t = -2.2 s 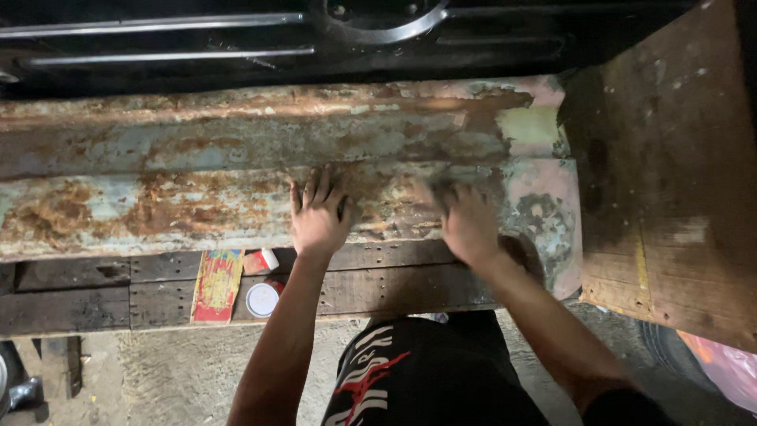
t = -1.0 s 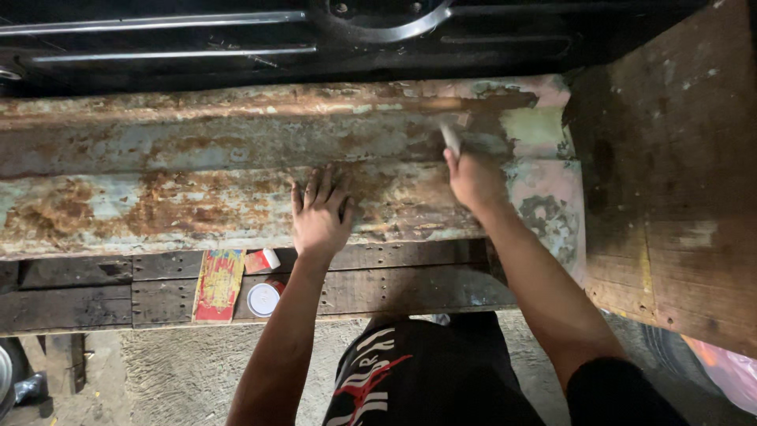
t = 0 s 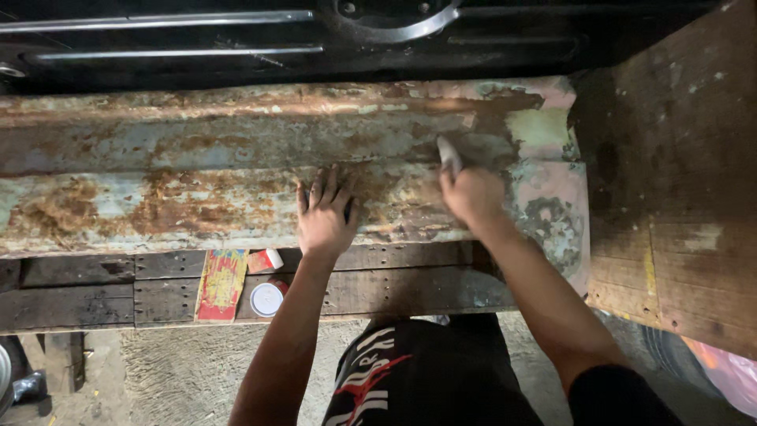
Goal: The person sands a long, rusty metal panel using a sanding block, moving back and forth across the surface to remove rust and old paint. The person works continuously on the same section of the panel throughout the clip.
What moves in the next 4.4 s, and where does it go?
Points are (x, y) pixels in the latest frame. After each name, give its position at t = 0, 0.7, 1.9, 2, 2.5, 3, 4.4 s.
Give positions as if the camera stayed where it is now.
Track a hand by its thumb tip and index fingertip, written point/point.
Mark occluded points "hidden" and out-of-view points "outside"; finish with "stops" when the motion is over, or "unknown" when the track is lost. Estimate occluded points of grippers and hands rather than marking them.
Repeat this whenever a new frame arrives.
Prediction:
folded gray-green sandpaper: (460, 156) (462, 161) (462, 202) (468, 182) (469, 193) (450, 202) (490, 142)
left hand: (357, 202)/(351, 174) (353, 201)/(348, 172) (353, 201)/(347, 171) (354, 199)/(349, 171) (355, 201)/(350, 171) (387, 201)/(379, 166) (382, 195)/(377, 163)
right hand: (443, 169)/(461, 194) (436, 172)/(453, 191) (445, 208)/(459, 214) (452, 189)/(466, 193) (449, 202)/(467, 216) (431, 211)/(446, 220) (469, 140)/(485, 159)

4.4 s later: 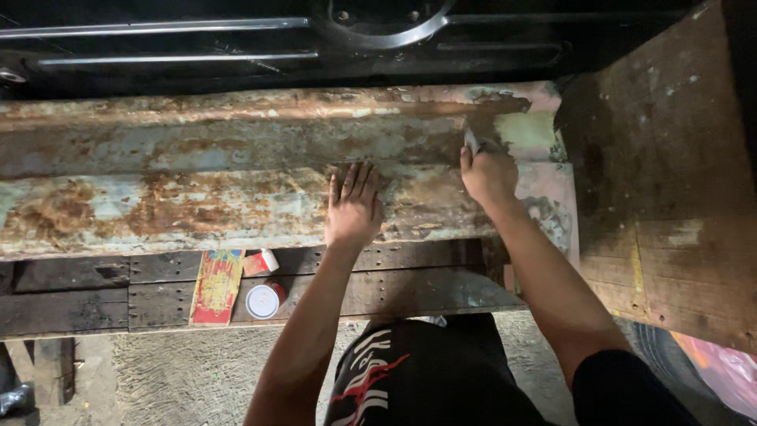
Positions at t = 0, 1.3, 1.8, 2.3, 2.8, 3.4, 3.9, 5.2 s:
folded gray-green sandpaper: (481, 147) (445, 214) (451, 196) (481, 145) (503, 141) (481, 145) (504, 154) (519, 144)
right hand: (461, 145)/(478, 164) (424, 230)/(442, 243) (432, 196)/(439, 210) (461, 152)/(471, 179) (479, 146)/(493, 162) (460, 145)/(474, 161) (486, 158)/(499, 181) (504, 141)/(510, 163)

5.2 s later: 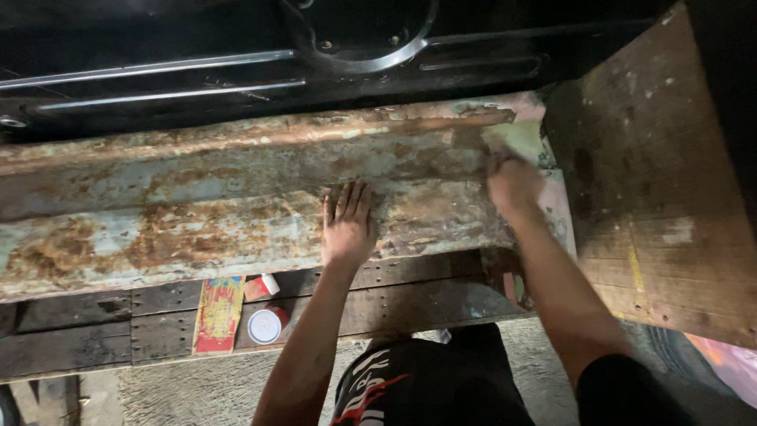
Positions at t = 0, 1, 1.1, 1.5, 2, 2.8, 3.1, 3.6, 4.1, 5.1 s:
folded gray-green sandpaper: (506, 156) (459, 178) (459, 159) (473, 196) (467, 200) (508, 162) (463, 202) (454, 206) (438, 196) (451, 175)
left hand: (371, 217)/(366, 186) (372, 217)/(365, 186) (371, 217)/(365, 185) (372, 216)/(365, 186) (370, 217)/(364, 185) (372, 217)/(366, 185) (371, 213)/(366, 183) (369, 215)/(362, 184) (369, 209)/(359, 183) (365, 210)/(350, 181)
right hand: (492, 154)/(499, 174) (435, 188)/(455, 209) (435, 167)/(453, 192) (454, 205)/(471, 220) (444, 212)/(463, 232) (489, 165)/(503, 186) (435, 219)/(452, 233) (429, 218)/(444, 228) (414, 208)/(431, 225) (425, 184)/(441, 204)

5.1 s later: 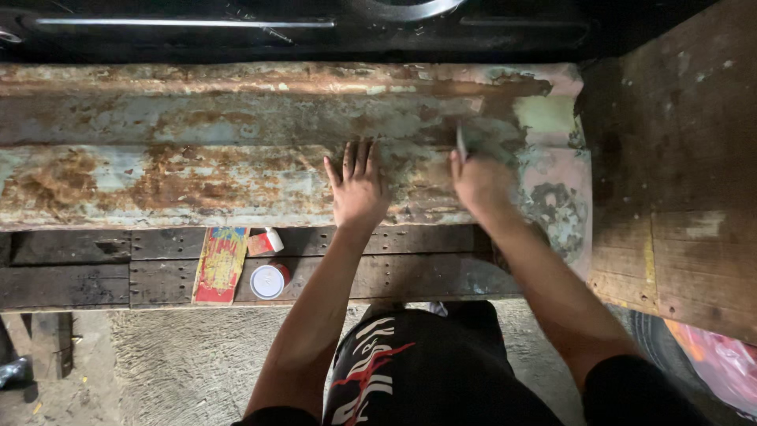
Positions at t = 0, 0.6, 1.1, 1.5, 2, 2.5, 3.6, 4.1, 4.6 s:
folded gray-green sandpaper: (478, 144) (469, 158) (500, 140) (500, 145) (488, 165) (470, 164) (521, 138) (506, 120) (484, 138)
left hand: (382, 172)/(370, 139) (384, 173)/(372, 138) (384, 172)/(372, 138) (385, 173)/(374, 139) (384, 173)/(373, 140) (384, 175)/(373, 139) (391, 155)/(372, 127) (390, 155)/(372, 127) (381, 150)/(365, 122)
right hand: (449, 151)/(462, 175) (445, 166)/(450, 169) (473, 148)/(485, 183) (477, 151)/(488, 166) (465, 173)/(479, 177) (444, 172)/(453, 164) (504, 148)/(508, 134) (478, 127)/(479, 116) (466, 143)/(462, 141)

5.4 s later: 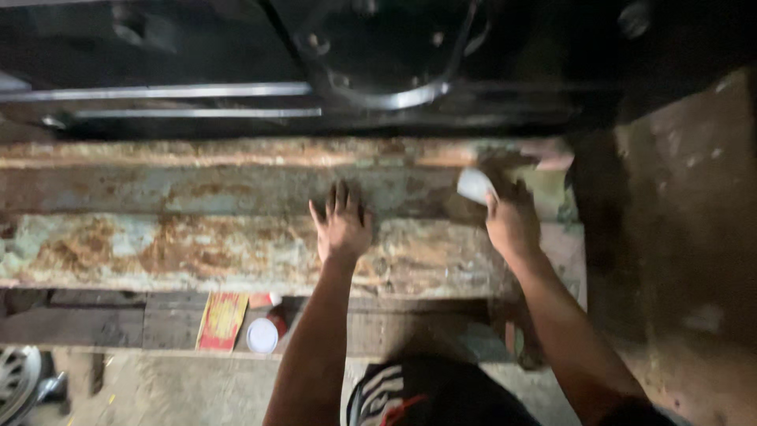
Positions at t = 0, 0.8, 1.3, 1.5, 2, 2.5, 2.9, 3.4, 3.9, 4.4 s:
folded gray-green sandpaper: (488, 187) (435, 201) (438, 203) (424, 204) (420, 205) (420, 202) (437, 187) (421, 174) (400, 180) (397, 189)
left hand: (368, 210)/(353, 183) (364, 199)/(351, 172) (361, 197)/(346, 169) (361, 198)/(346, 169) (367, 196)/(353, 167) (390, 205)/(380, 172) (411, 219)/(420, 195) (422, 204)/(442, 179) (414, 201)/(415, 180) (406, 211)/(419, 189)
right hand: (489, 190)/(491, 175) (415, 208)/(425, 194) (430, 219)/(437, 203) (419, 226)/(427, 201) (415, 223)/(422, 199) (411, 212)/(424, 198) (470, 234)/(489, 205) (478, 231)/(494, 208) (473, 227)/(485, 203) (474, 224)/(482, 200)

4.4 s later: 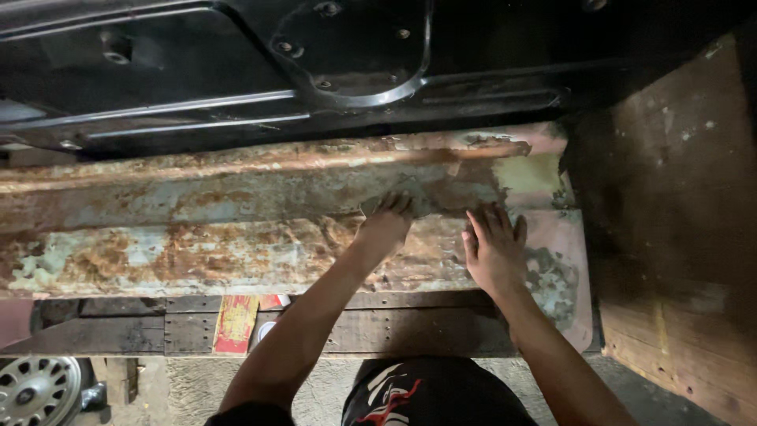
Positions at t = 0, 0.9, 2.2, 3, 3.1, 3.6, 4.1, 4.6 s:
folded gray-green sandpaper: (393, 202) (397, 200) (416, 178) (410, 209) (405, 205) (402, 212) (405, 221) (413, 207)
left hand: (402, 224)/(414, 201) (409, 225)/(419, 204) (432, 199)/(433, 178) (420, 230)/(428, 209) (419, 223)/(428, 205) (415, 233)/(421, 212) (418, 246)/(425, 223) (421, 229)/(430, 212)
right hand: (464, 232)/(470, 209) (467, 235)/(474, 213) (487, 241)/(496, 235) (489, 239)/(491, 230) (489, 239)/(491, 230) (486, 239)/(488, 228) (474, 238)/(485, 215) (472, 237)/(484, 214)

